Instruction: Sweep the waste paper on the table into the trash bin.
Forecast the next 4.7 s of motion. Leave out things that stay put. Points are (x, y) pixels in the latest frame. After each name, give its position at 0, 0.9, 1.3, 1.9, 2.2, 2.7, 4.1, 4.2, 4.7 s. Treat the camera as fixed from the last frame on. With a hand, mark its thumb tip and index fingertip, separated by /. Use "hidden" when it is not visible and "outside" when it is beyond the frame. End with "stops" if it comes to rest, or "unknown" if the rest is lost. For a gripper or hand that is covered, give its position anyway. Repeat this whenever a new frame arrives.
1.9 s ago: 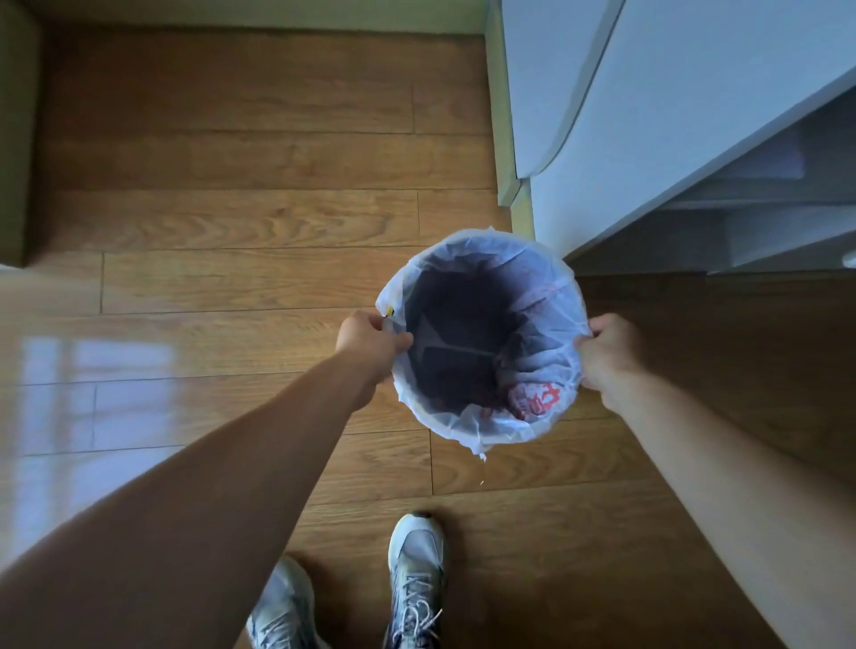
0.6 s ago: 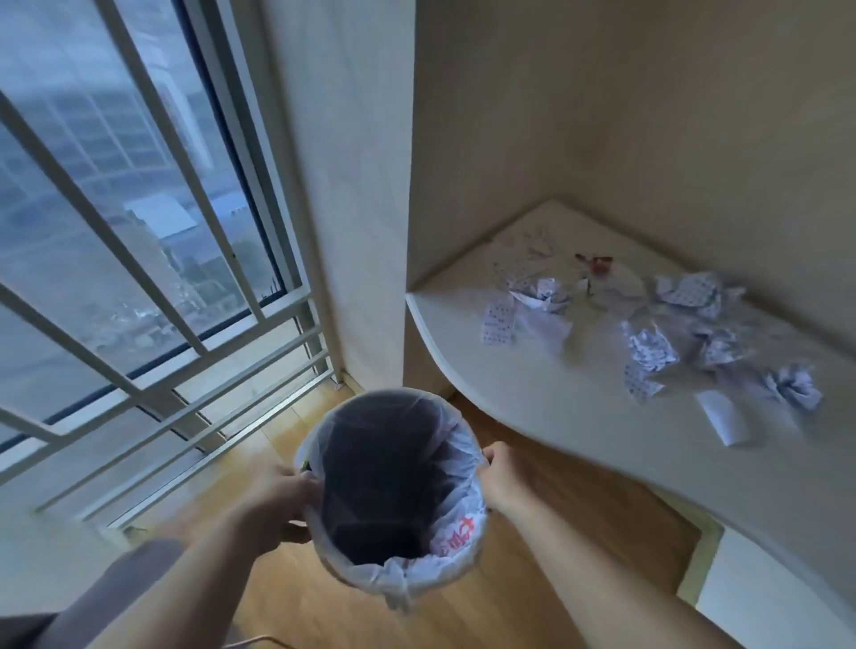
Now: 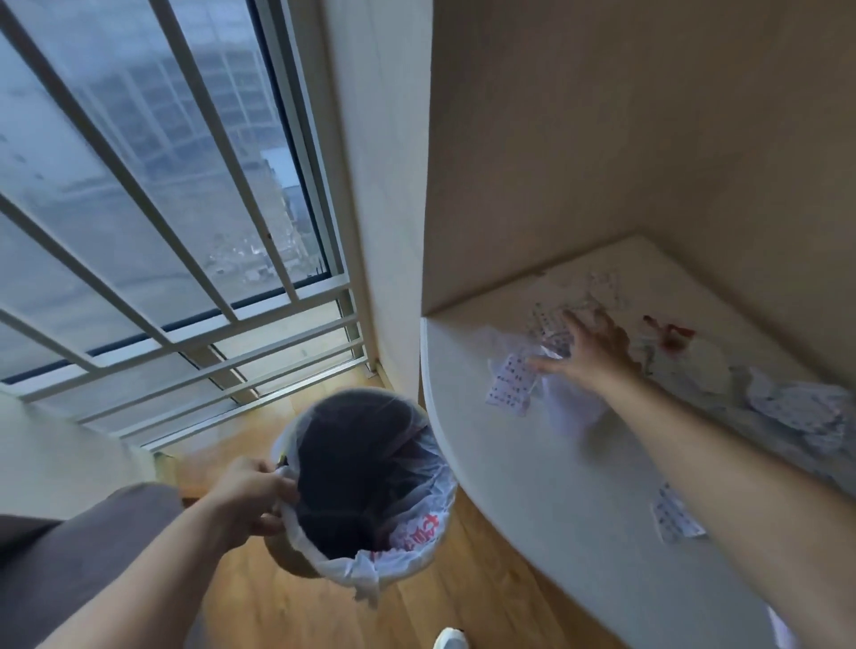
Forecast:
trash bin with white liner: (361, 488) (374, 465) (373, 444) (369, 446) (379, 458) (386, 465) (393, 480) (391, 481) (353, 471)
bunch of dotted and white paper scraps: (551, 364) (434, 392) (442, 408) (448, 452) (457, 464) (402, 487) (402, 487) (402, 487) hidden
bunch of crumpled dotted paper: (679, 511) (679, 511) (679, 511) (679, 511) (679, 511) (679, 511) (607, 429) (567, 423) (438, 443)
left hand: (294, 508)/(287, 496) (340, 469)/(332, 463) (348, 442)/(341, 436) (354, 435)/(348, 429) (357, 450)/(350, 447) (355, 454)/(350, 453) (359, 477)/(355, 478) (359, 477)/(354, 477) (339, 467)/(335, 464)
right hand: (526, 362)/(563, 313) (415, 426)/(424, 391) (407, 416)/(431, 366) (416, 411)/(409, 384) (450, 485)/(474, 415) (436, 402)/(446, 359) (523, 420)/(556, 392) (483, 420)/(517, 388) (342, 486)/(363, 430)

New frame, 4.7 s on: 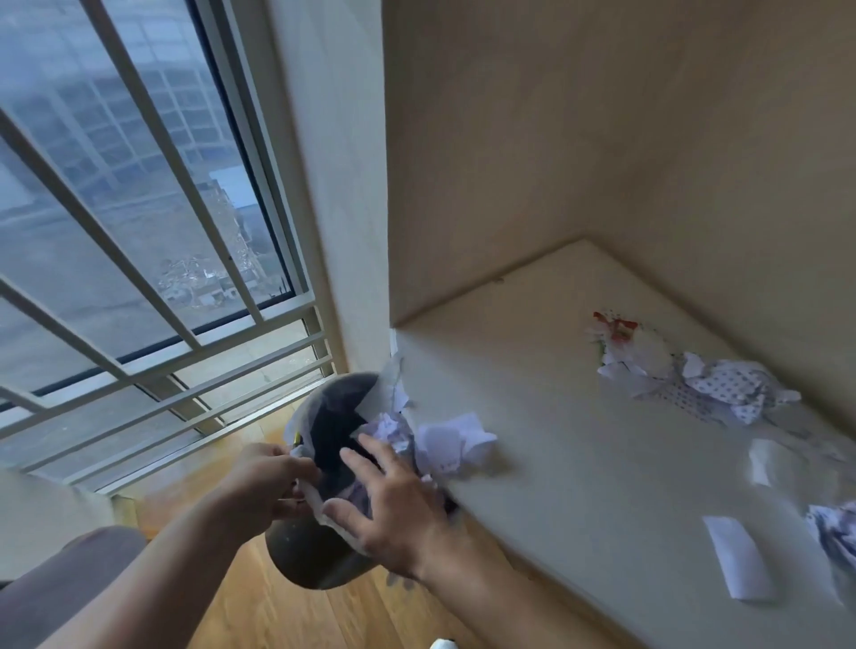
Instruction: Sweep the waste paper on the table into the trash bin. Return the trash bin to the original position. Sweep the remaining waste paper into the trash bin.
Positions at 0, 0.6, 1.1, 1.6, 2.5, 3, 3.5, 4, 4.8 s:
trash bin with white liner: (334, 484) (366, 484) (324, 500) (225, 428) (506, 321) (493, 306) stops
bunch of crumpled dotted paper: (417, 439) (531, 317) stops
crumpled paper ball: (837, 533) (837, 533) (837, 533) (837, 533) (837, 533) (837, 533) (837, 533) (837, 533) (704, 429)
folded white paper: (738, 558) (738, 558) (738, 558) (738, 558) (738, 558) (738, 558) (738, 558) (738, 558) (682, 480)
thin white tissue: (789, 468) (789, 468) (789, 468) (789, 468) (789, 468) (789, 468) (789, 468) (789, 468) (762, 419)
left hand: (321, 480)/(316, 478) (324, 484)/(319, 481) (243, 514)/(245, 508) outside (437, 317)/(429, 314) (446, 242)/(408, 268) (682, 212)/(683, 234) outside (674, 452)/(674, 424)
right hand: (326, 496)/(343, 441) (422, 434)/(434, 398) (409, 499)/(417, 475) (334, 410)/(328, 412) (659, 265)/(665, 278) (678, 229)/(680, 241) (854, 365)/(854, 377) outside (749, 456)/(765, 425)

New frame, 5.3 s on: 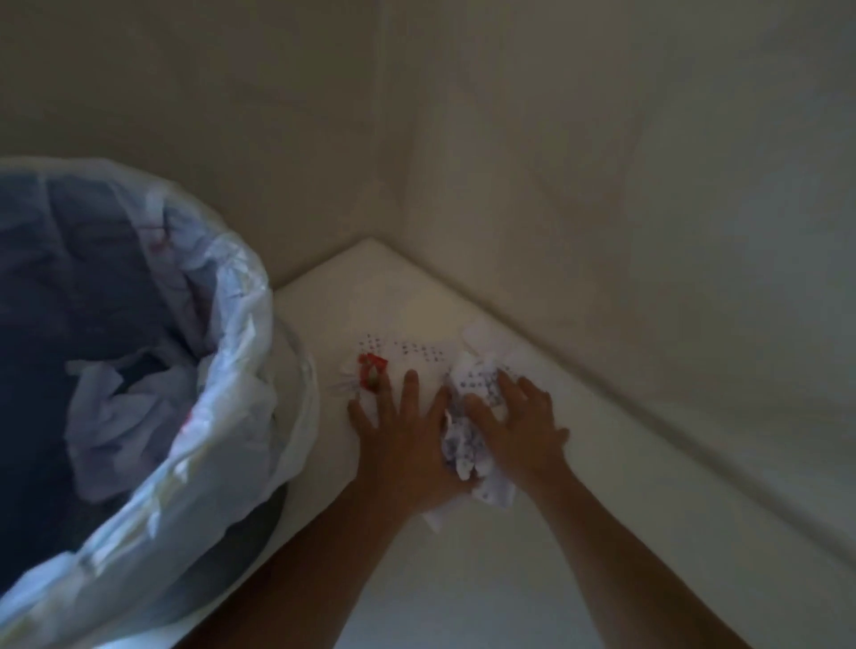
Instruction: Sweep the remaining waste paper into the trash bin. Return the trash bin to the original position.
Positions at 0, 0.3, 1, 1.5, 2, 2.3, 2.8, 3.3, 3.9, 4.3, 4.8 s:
trash bin with white liner: (134, 401) (134, 401) (134, 401) (134, 401) (134, 401) (134, 401) (134, 401) (135, 406) outside outside outside
dotted paper pile with red wrapper: (431, 375) (368, 393) (387, 364) (392, 380) (391, 381) (396, 372) (403, 386) (403, 386) (403, 386) (403, 386) (334, 395)
crumpled paper ball: (463, 444) (402, 474) hidden hidden hidden hidden (399, 457) stops
folded white paper: (444, 508) (414, 512) (340, 519) (340, 519) (340, 518) (339, 518) (361, 528) stops
thin white tissue: (525, 461) (501, 457) (457, 450) stops
left hand: (479, 472)/(441, 381) (418, 502)/(380, 444) (472, 502)/(437, 418) (457, 498)/(417, 413) (437, 517)/(402, 402) (482, 459)/(434, 368) (471, 250)/(433, 205) outside unknown
right hand: (470, 396)/(498, 371) (389, 417)/(414, 377) (406, 292)/(409, 285) (410, 292)/(399, 283) (432, 399)/(435, 371) (480, 377)/(476, 351) (524, 188)/(456, 212) (212, 338)/(228, 318) outside outside (272, 445)/(308, 377)

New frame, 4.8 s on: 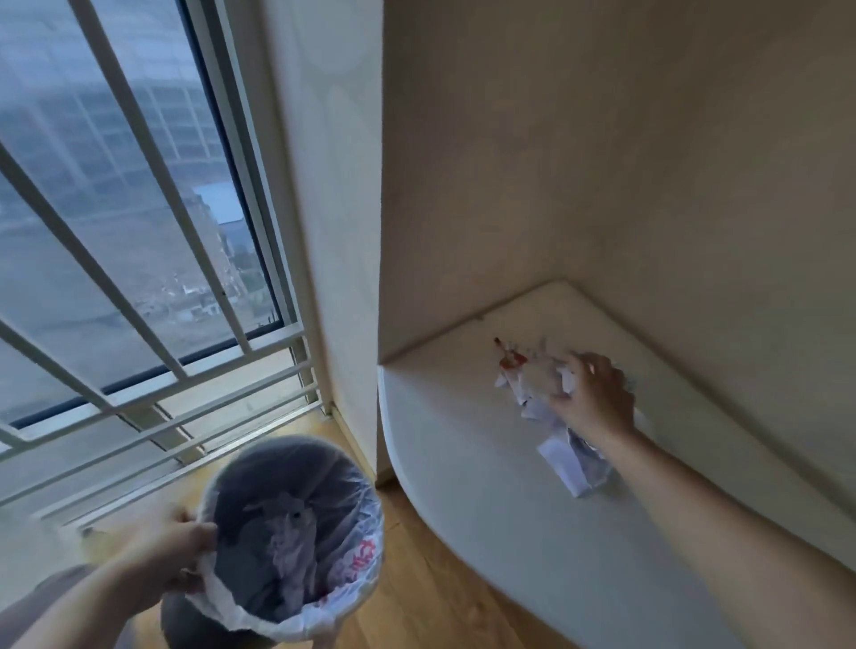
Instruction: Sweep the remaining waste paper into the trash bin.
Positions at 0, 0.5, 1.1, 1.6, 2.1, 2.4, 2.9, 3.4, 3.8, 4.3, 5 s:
trash bin with white liner: (285, 542) (336, 503) (338, 502) (349, 508) (351, 514) (350, 512) (337, 512) (349, 501) (348, 497) (340, 490) (327, 482)
dotted paper pile with red wrapper: (548, 381) (505, 388) (395, 441) (385, 506) (385, 506) (385, 506) hidden hidden hidden hidden hidden
crumpled paper ball: (583, 435) (583, 435) (583, 435) (583, 435) (560, 440) (452, 454) (327, 540) stops
folded white paper: (570, 463) (570, 463) (570, 463) (570, 463) (552, 481) (445, 490) hidden hidden hidden hidden hidden
thin white tissue: (636, 437) (636, 437) (636, 437) (636, 437) (591, 414) (485, 417) (342, 449) stops
small white paper strip: hidden hidden (666, 442) (666, 442) (666, 442) (666, 442) (666, 442) (633, 436) (633, 416) (604, 403) (385, 438)
left hand: (209, 549)/(204, 550) (299, 502)/(294, 501) (295, 499)/(291, 498) (312, 505)/(308, 504) (317, 507)/(313, 505) (316, 506)/(311, 506) (308, 505)/(307, 503) (311, 496)/(311, 494) (313, 492)/(314, 488) (308, 484)/(307, 480) (302, 477)/(298, 473)
right hand: (544, 396)/(563, 362) (496, 371)/(511, 350) (391, 442)/(394, 404) (404, 418)/(409, 381) (550, 448)/(563, 431) (442, 468)/(464, 435) (345, 539)/(341, 464) (596, 423)/(633, 411) (597, 407)/(630, 395) (571, 401)/(592, 385) (366, 494)/(358, 458)

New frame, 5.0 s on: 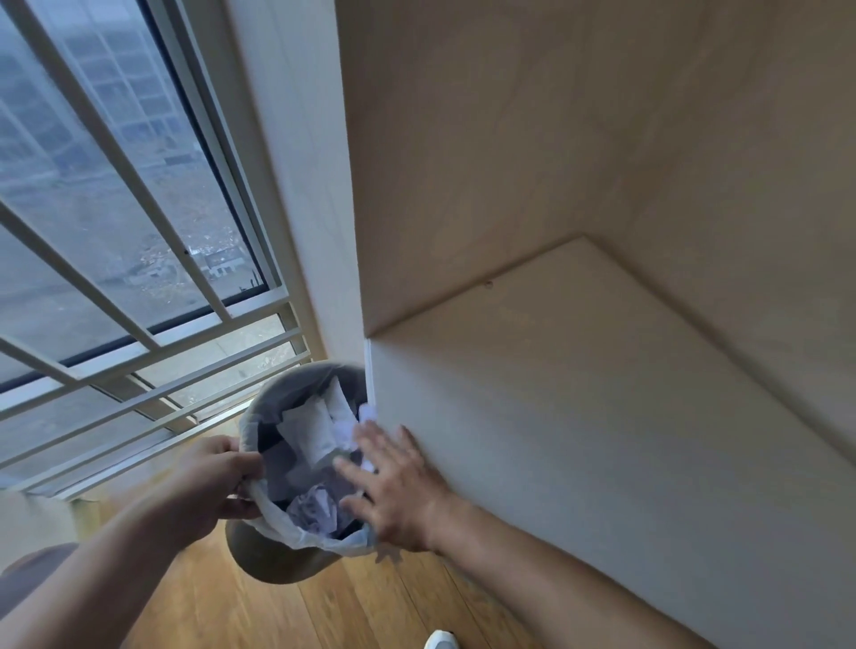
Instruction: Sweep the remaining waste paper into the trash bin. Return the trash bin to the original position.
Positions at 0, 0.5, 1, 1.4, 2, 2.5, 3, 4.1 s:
trash bin with white liner: (308, 471) (312, 458) (306, 460) (276, 477) (205, 558) outside outside outside
small white paper strip: (364, 435) (354, 493) stops
left hand: (265, 476)/(263, 471) (263, 460)/(262, 458) (257, 462)/(253, 459) (209, 488)/(206, 486) (76, 600)/(75, 588) outside outside outside
right hand: (344, 497)/(337, 451) (485, 311)/(482, 276) (426, 371)/(427, 335) (321, 473)/(310, 433) (336, 525)/(336, 505) outside outside outside

